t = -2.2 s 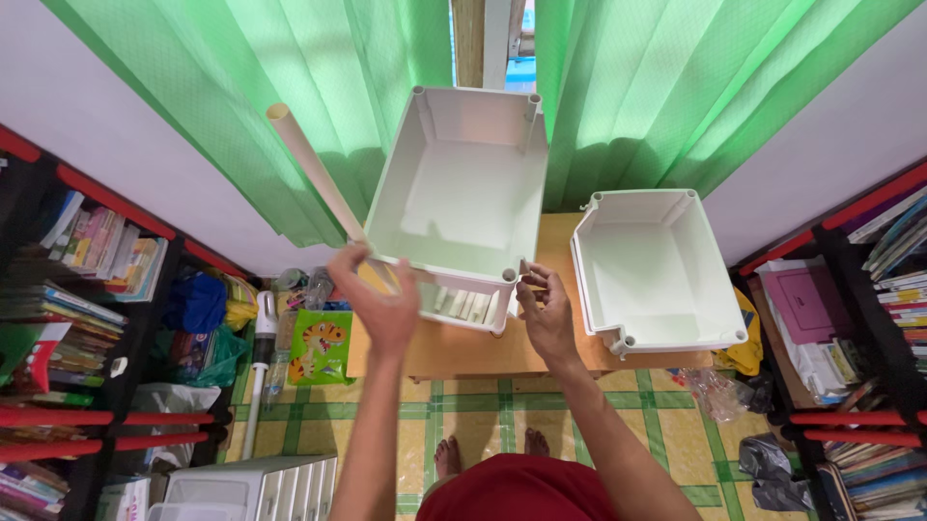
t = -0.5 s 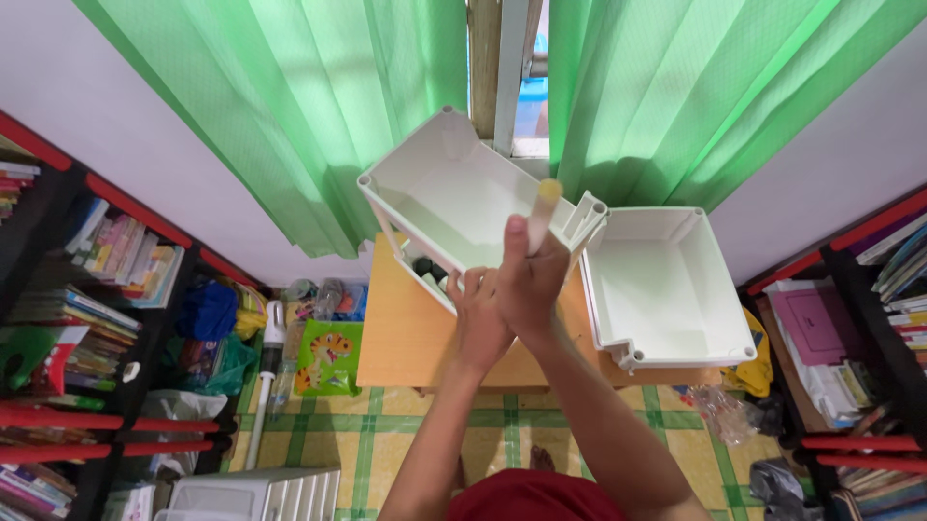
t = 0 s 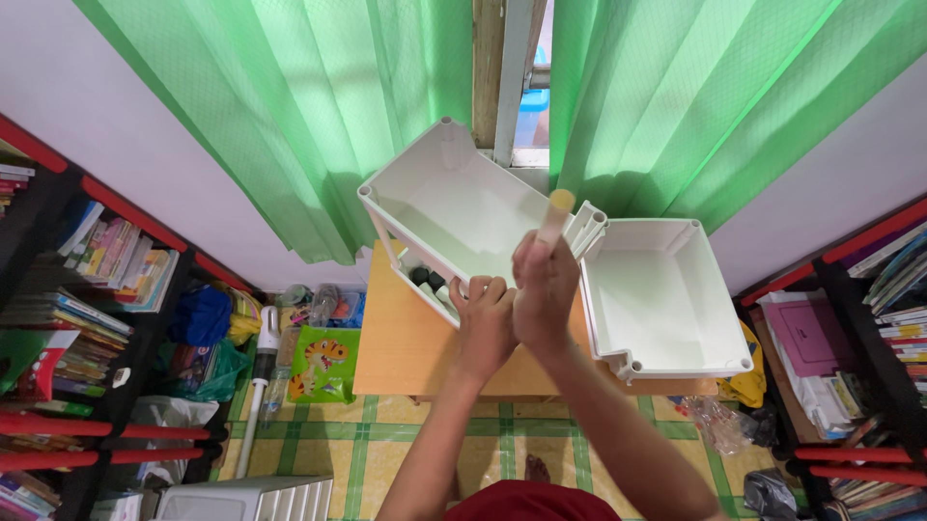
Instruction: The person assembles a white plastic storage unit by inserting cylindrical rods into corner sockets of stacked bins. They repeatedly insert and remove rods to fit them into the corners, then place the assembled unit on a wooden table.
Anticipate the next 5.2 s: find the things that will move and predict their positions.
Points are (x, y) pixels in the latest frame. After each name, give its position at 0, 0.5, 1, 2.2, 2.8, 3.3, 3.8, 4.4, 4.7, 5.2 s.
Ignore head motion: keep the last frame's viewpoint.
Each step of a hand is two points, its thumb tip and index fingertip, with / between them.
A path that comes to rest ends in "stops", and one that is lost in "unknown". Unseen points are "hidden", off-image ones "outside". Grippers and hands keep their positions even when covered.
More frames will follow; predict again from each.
cream cylindrical rod: (545, 249) (536, 241) (541, 241) (544, 240) (557, 244) (561, 246) (565, 241) (559, 230) stops
left hand: (519, 312)/(515, 305) (533, 307)/(517, 300) (533, 312)/(516, 303) (524, 304)/(525, 279) (538, 305)/(534, 284) (533, 298)/(536, 276) (541, 301)/(535, 295) (546, 302)/(530, 296) (542, 298)/(530, 297) (538, 295)/(532, 274)
right hand: (538, 246)/(522, 262) (574, 209)/(531, 254) (539, 226)/(531, 257) (548, 254)/(525, 276) (531, 246)/(525, 282) (532, 255)/(528, 274) (524, 249)/(532, 287) (565, 230)/(551, 255) (574, 238)/(551, 255) (512, 242)/(531, 276)

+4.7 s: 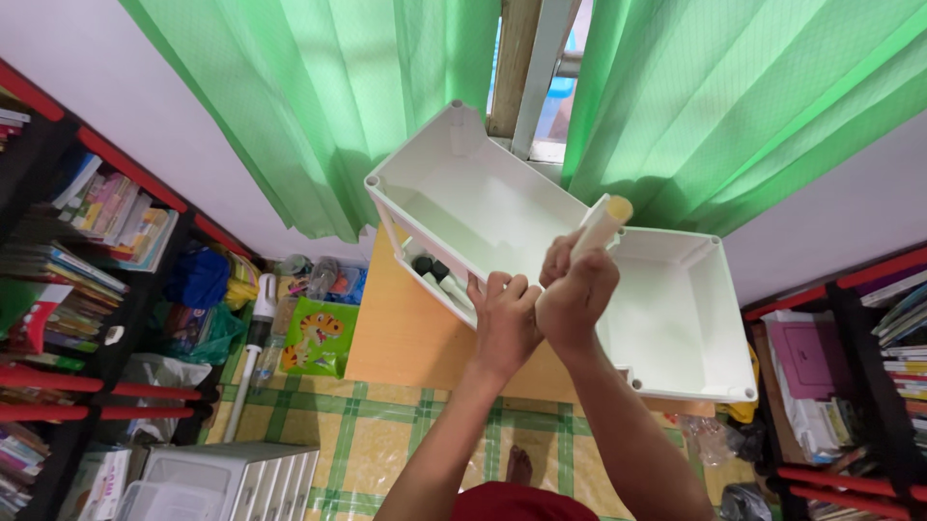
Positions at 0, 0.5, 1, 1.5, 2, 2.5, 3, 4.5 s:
white two-tier plastic storage unit: (475, 217) (480, 219) (477, 229) (478, 233) (484, 223) (490, 228) (474, 229) (468, 237)
left hand: (549, 311)/(536, 308) (546, 307)/(542, 285) (560, 306)/(547, 303) (564, 309)/(544, 313) (543, 324)/(537, 269) (657, 266)/(617, 286) (652, 258)/(611, 277) (505, 286)/(498, 299)
right hand: (594, 260)/(565, 271) (525, 252)/(541, 291) (550, 253)/(563, 273) (567, 237)/(587, 269) (563, 291)/(556, 294) (532, 285)/(538, 287) (521, 282)/(535, 278) (548, 272)/(543, 303)

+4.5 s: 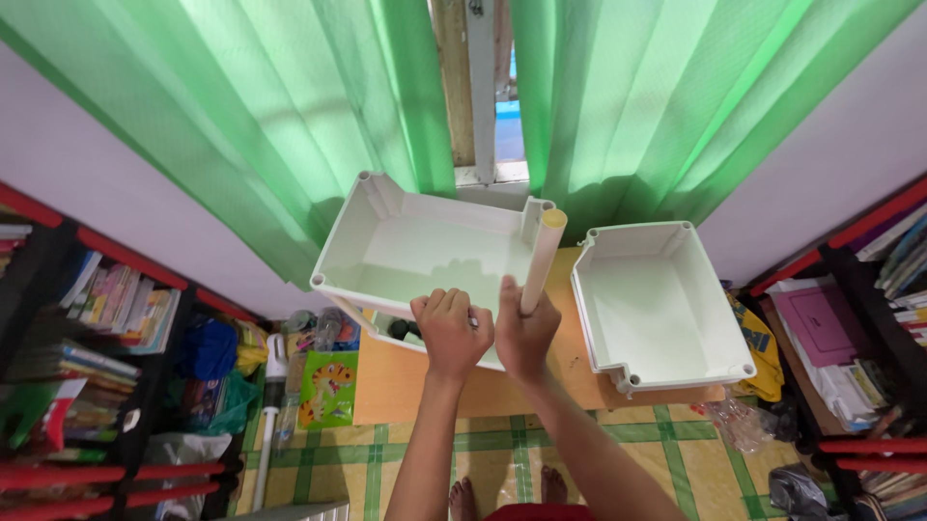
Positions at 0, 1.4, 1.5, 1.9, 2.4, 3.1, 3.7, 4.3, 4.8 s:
left hand: (474, 305)/(469, 318) (475, 308)/(470, 319) (475, 308)/(469, 318) (474, 307)/(469, 318) (476, 305)/(470, 315) (471, 306)/(465, 317) (584, 280)/(552, 288) (573, 271)/(524, 255) (573, 260)/(552, 267)
right hand: (509, 285)/(512, 314) (492, 290)/(534, 292) (494, 269)/(528, 281) (513, 244)/(553, 257) (501, 271)/(524, 298) (489, 296)/(520, 312) (502, 298)/(515, 299) (495, 299)/(511, 314) (497, 303)/(509, 302)

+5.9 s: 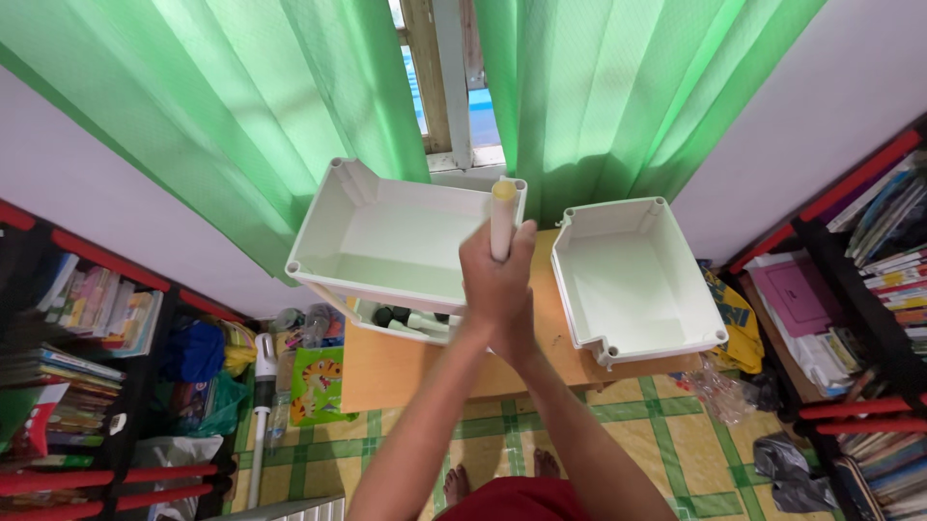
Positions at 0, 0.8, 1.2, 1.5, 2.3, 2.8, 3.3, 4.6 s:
left hand: (529, 222)/(518, 250) (547, 233)/(497, 251) (534, 233)/(507, 238) (457, 261)/(476, 260) (504, 309)/(507, 288) (507, 313)/(504, 289) (508, 310)/(504, 298) (501, 311)/(500, 291)
right hand: (472, 282)/(482, 276) (469, 295)/(481, 295) (460, 292)/(479, 274) (474, 268)/(491, 284) (458, 296)/(476, 284) (453, 251)/(497, 254) (448, 230)/(494, 238) (466, 276)/(495, 285)

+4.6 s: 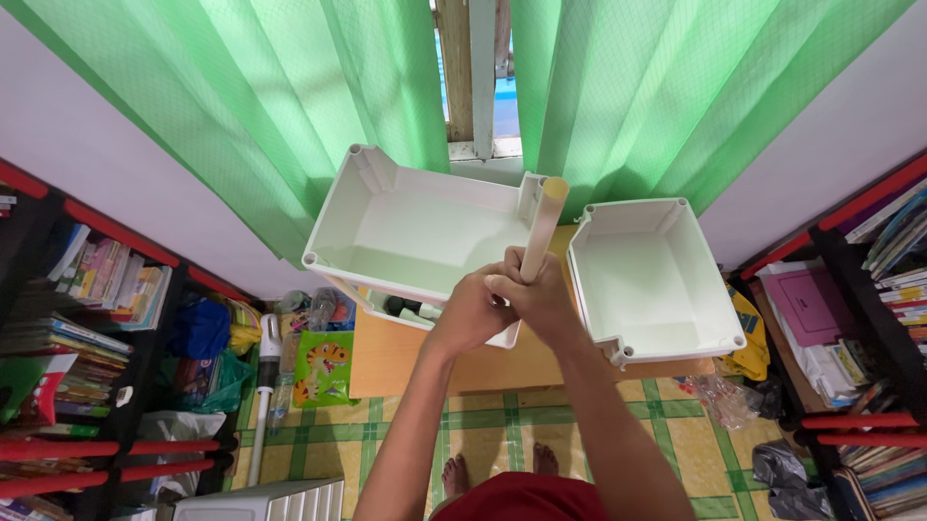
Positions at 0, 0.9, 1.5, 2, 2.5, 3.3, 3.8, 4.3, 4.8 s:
left hand: (518, 309)/(517, 289) (523, 311)/(523, 290) (519, 303)/(516, 297) (523, 291)/(513, 291) (527, 300)/(515, 291) (528, 300)/(531, 273) (534, 309)/(505, 294) (533, 311)/(506, 297) (527, 303)/(514, 291)
right hand: (486, 272)/(515, 283) (493, 229)/(518, 235) (482, 267)/(511, 282) (492, 275)/(509, 280) (491, 280)/(510, 267) (499, 224)/(522, 230) (500, 189)/(526, 195) (486, 238)/(517, 234) (490, 252)/(515, 264)

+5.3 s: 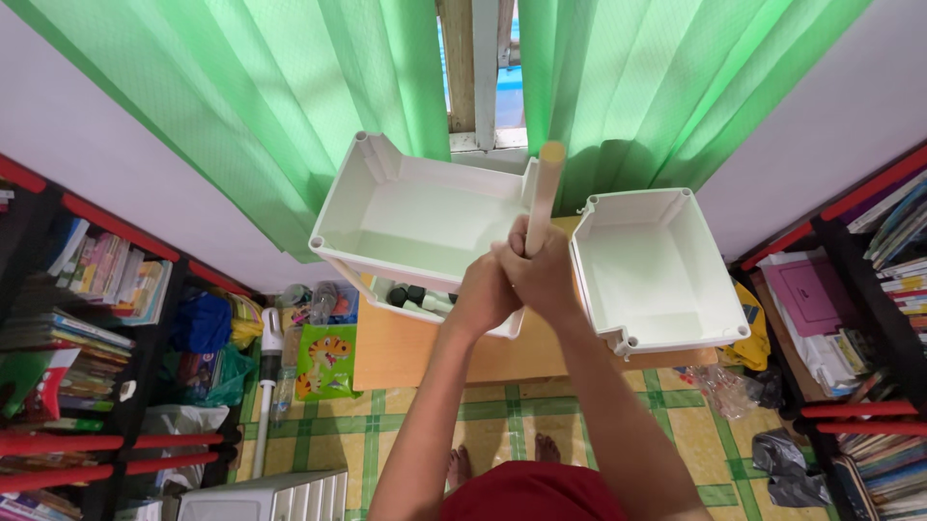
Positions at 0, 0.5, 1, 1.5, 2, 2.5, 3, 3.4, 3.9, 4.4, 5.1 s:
left hand: (530, 280)/(526, 271) (529, 271)/(527, 250) (541, 290)/(533, 270) (530, 269)/(533, 256) (532, 280)/(529, 264) (540, 283)/(525, 271) (543, 284)/(517, 274) (526, 269)/(523, 258) (539, 279)/(530, 267) (533, 275)/(529, 255) (585, 143)/(545, 179)
right hand: (498, 243)/(523, 251) (513, 218)/(533, 218) (503, 172)/(525, 191) (504, 225)/(519, 237) (504, 231)/(521, 244) (499, 204)/(521, 212) (502, 180)/(535, 180) (501, 218)/(514, 250) (500, 200)/(526, 231) (497, 216)/(517, 229) (486, 259)/(504, 265)

